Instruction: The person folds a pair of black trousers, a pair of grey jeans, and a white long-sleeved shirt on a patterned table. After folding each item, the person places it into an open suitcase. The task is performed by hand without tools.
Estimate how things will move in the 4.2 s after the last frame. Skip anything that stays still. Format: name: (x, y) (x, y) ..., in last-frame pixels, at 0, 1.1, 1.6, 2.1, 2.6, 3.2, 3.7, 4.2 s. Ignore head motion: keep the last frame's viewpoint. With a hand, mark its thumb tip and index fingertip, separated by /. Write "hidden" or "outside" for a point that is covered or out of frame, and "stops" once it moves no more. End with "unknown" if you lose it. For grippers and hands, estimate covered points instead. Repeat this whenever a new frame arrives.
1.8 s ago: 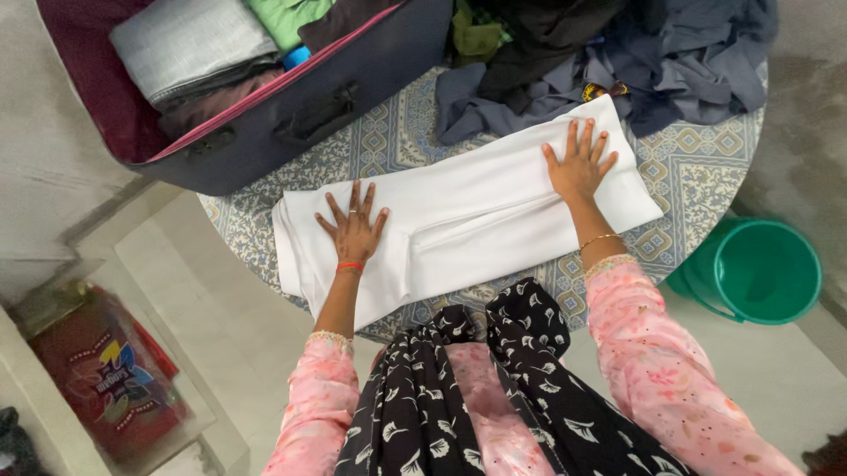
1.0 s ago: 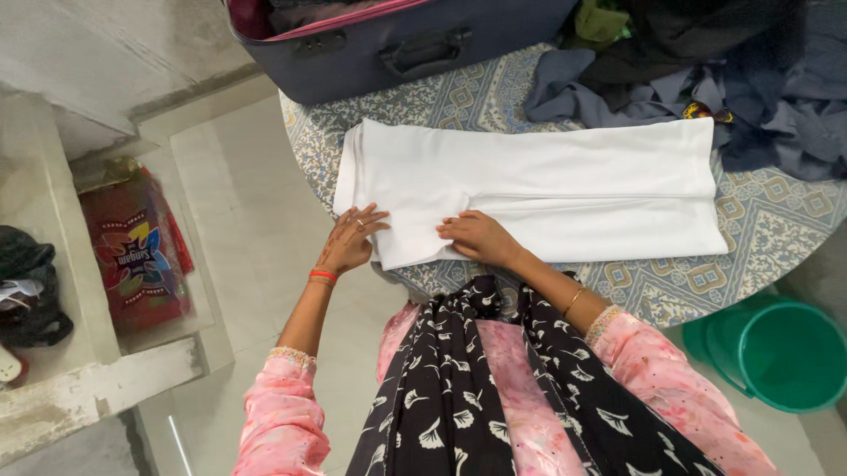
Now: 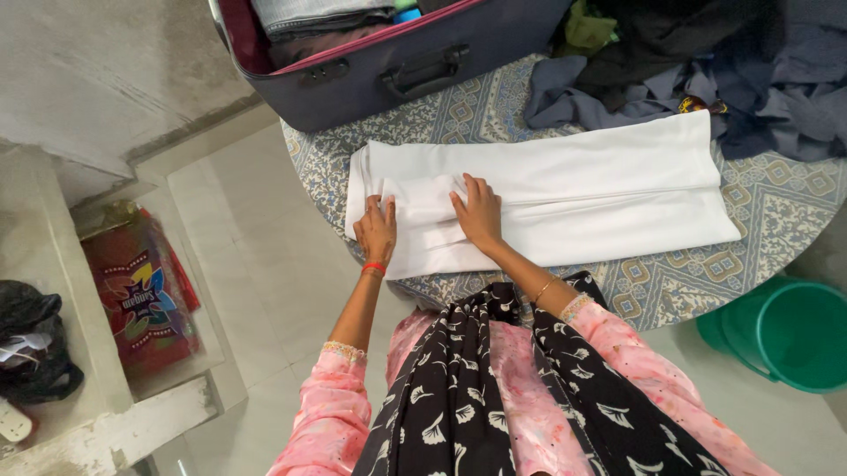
white collared shirt: (540, 196) (547, 205) (547, 205) (542, 200) (559, 194) (560, 199) (537, 205) (490, 217)
left hand: (392, 200)/(381, 197) (422, 213)/(412, 181) (532, 218)/(529, 186) (616, 204)/(620, 172) (656, 161)/(687, 158) (655, 145)/(676, 151) (584, 140)/(585, 148) (505, 177)/(508, 175)
right hand: (449, 197)/(460, 178) (477, 203)/(484, 174) (646, 223)/(679, 211) (658, 232)/(682, 230) (666, 211)/(683, 216) (659, 200)/(677, 199) (590, 202)/(598, 198) (512, 222)/(511, 222)

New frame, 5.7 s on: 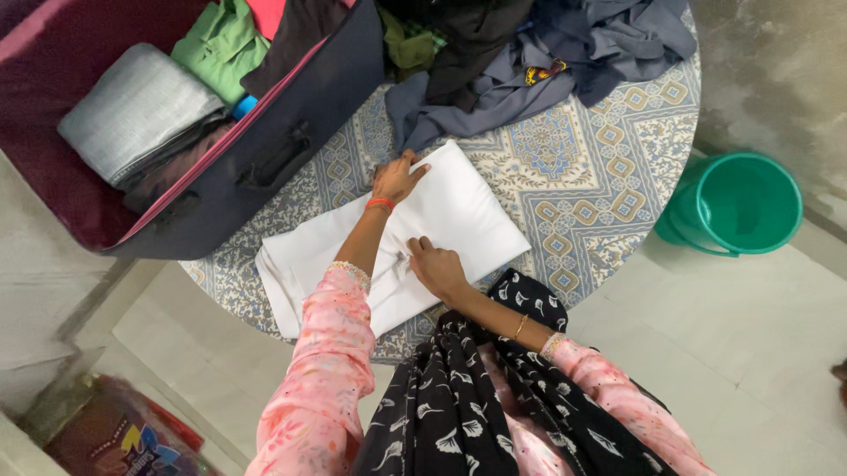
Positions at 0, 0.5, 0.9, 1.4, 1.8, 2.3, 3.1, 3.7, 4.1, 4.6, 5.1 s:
white collared shirt: (394, 238) (392, 242) (388, 240) (378, 243) (368, 247) (391, 245) (446, 222) (414, 231) (414, 239) (411, 242) (404, 247)
left hand: (428, 167)/(413, 161) (392, 182)/(381, 174) (417, 204)/(409, 179) (419, 189)/(440, 164) (453, 171)/(464, 164) (458, 151)/(461, 151) (456, 118)/(465, 111) (349, 204)/(350, 189) (341, 220)/(342, 204) (402, 211)/(403, 187) (412, 191)/(401, 169)
right hand: (414, 258)/(417, 249) (396, 268)/(403, 259) (385, 300)/(385, 276) (474, 234)/(482, 217) (470, 241)/(487, 226) (489, 237)/(497, 228) (521, 202)/(531, 192) (396, 291)/(400, 279) (382, 310)/(385, 296) (409, 255)/(412, 230) (415, 260)/(436, 221)

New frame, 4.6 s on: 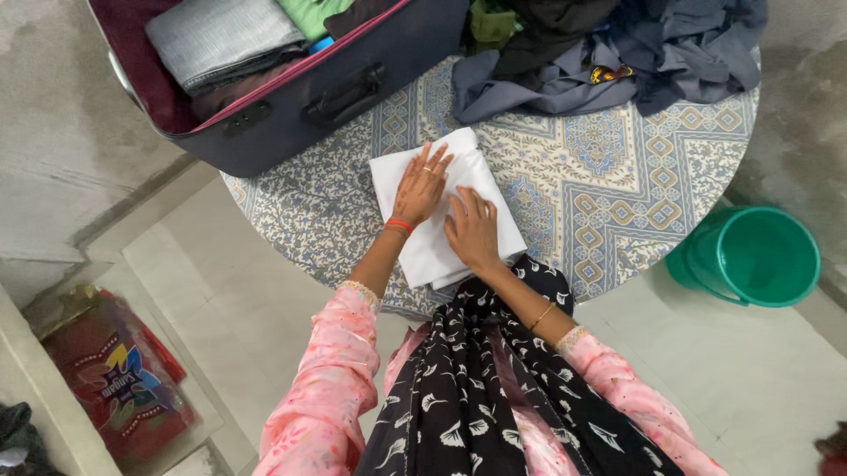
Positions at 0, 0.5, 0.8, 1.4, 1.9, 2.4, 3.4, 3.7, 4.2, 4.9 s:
white collared shirt: (447, 209) (440, 212) (431, 215) (429, 209) (437, 205) (447, 182) (446, 204) stops
left hand: (444, 178)/(450, 154) (453, 163)/(446, 139) (459, 145)/(445, 134) (455, 119)/(443, 119) (436, 195)/(413, 176) (427, 198)/(399, 186) (395, 211)/(361, 200) (404, 210)/(387, 181) (415, 214)/(416, 204) (388, 195)/(372, 191)
right hand: (445, 220)/(451, 197) (448, 227)/(476, 193) (465, 210)/(491, 187) (478, 204)/(493, 201) (461, 195)/(472, 182) (458, 167)/(452, 138) (477, 261)/(450, 242) (470, 207)/(454, 186) (460, 191)/(449, 182) (461, 160)/(462, 145)

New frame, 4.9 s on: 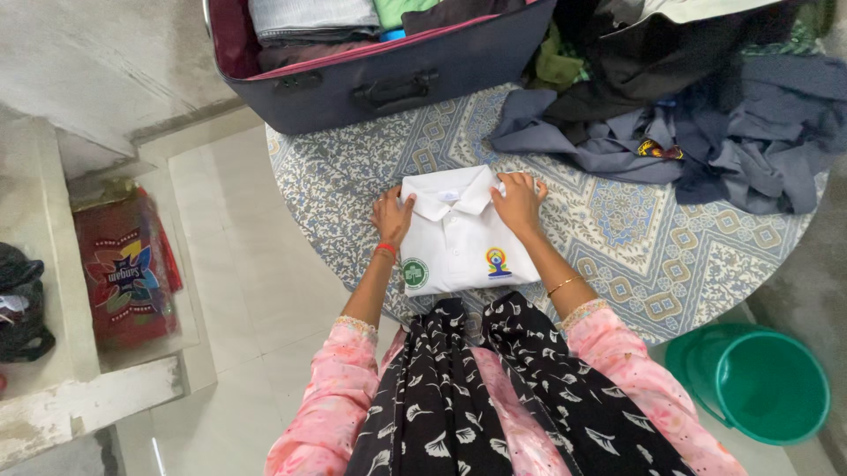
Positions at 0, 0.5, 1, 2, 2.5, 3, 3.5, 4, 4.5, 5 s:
left hand: (414, 198)/(400, 189) (414, 201)/(403, 189) (419, 204)/(412, 185) (401, 207)/(401, 213) (394, 202)/(388, 197) (499, 185)/(480, 177) (491, 179)/(484, 171) (475, 210)/(467, 182) (465, 236)/(456, 208) (427, 250)/(393, 227)
right hand: (492, 190)/(499, 176) (493, 189)/(495, 173) (418, 206)/(422, 176) (516, 191)/(529, 178) (517, 191)/(531, 178) (520, 189)/(530, 189) (521, 188)/(526, 189) (494, 214)/(504, 188) (478, 231)/(487, 198) (508, 232)/(537, 203)

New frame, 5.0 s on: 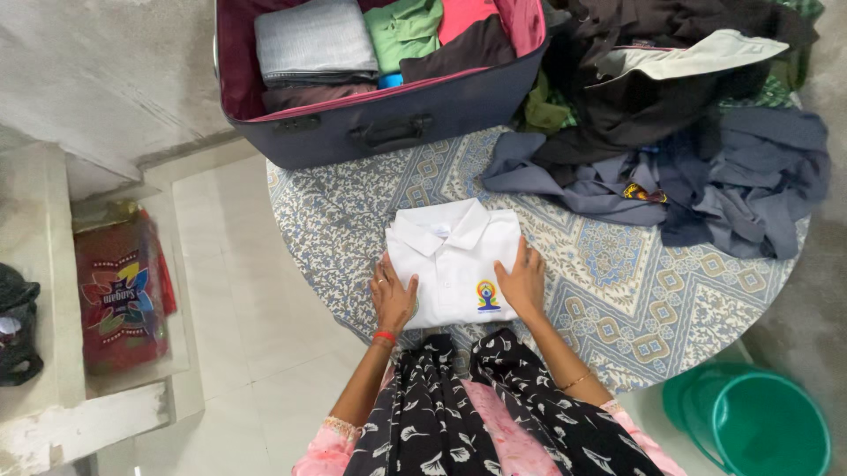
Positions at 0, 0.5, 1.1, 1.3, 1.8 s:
left hand: (417, 279)/(384, 256) (411, 270)/(406, 265) (407, 224)/(406, 208) (433, 199)/(442, 179) (461, 283)/(443, 261)
right hand: (495, 264)/(524, 236) (507, 257)/(507, 255) (486, 294)/(486, 282) (460, 315)/(456, 307) (470, 248)/(470, 247)

